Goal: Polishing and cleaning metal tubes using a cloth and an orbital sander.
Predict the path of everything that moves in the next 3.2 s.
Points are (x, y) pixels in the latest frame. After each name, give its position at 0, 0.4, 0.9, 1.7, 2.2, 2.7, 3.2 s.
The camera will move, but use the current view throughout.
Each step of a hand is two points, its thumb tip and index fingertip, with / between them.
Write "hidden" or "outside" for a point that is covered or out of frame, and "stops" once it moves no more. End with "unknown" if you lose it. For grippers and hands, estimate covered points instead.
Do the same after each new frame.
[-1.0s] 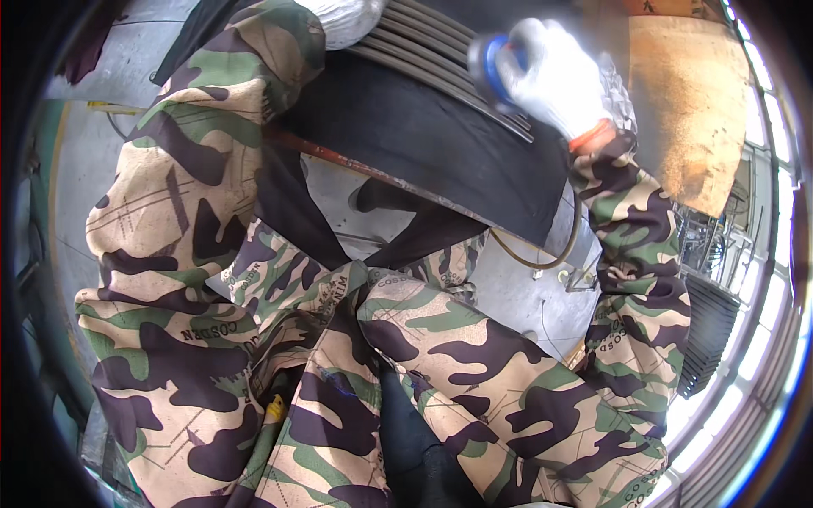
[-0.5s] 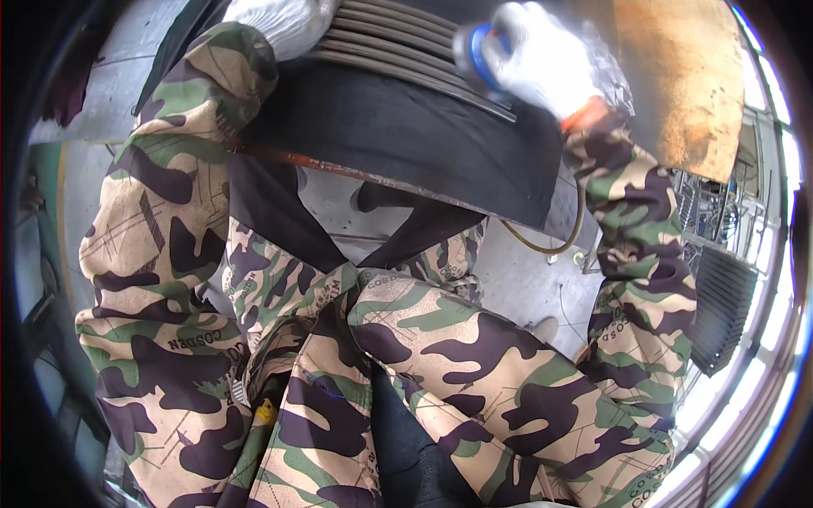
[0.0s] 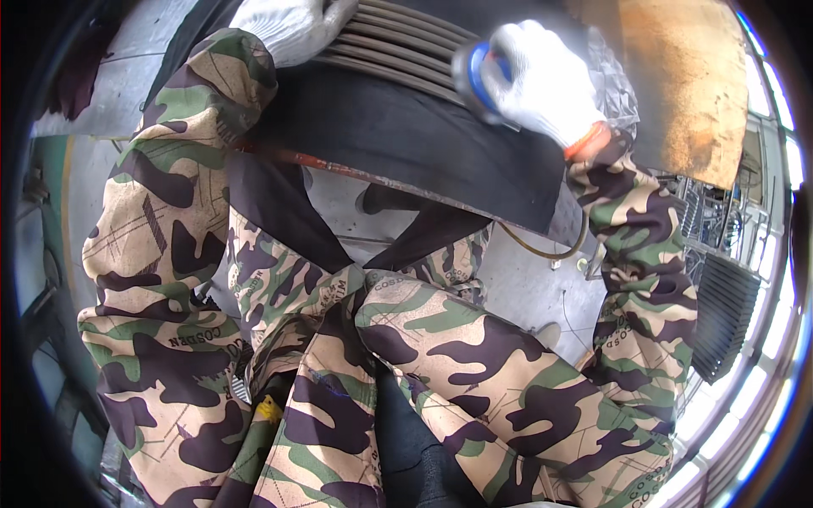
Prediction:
blue orbital sander: (484, 79) (453, 62) (426, 50) (407, 32) (423, 32) (395, 45) (403, 19)
row of metal tubes: (400, 48) (388, 49) (379, 42) (376, 56) (377, 62) (367, 52) (377, 61)
left hand: outside (340, 11)/outside outside (338, 17)/outside (336, 36)/outside (341, 13)/outside (337, 27)/outside
right hand: (490, 59)/(504, 48) (461, 37)/(476, 24) (433, 24)/(451, 14) outside (428, 0)/outside (400, 15)/(418, 3) outside

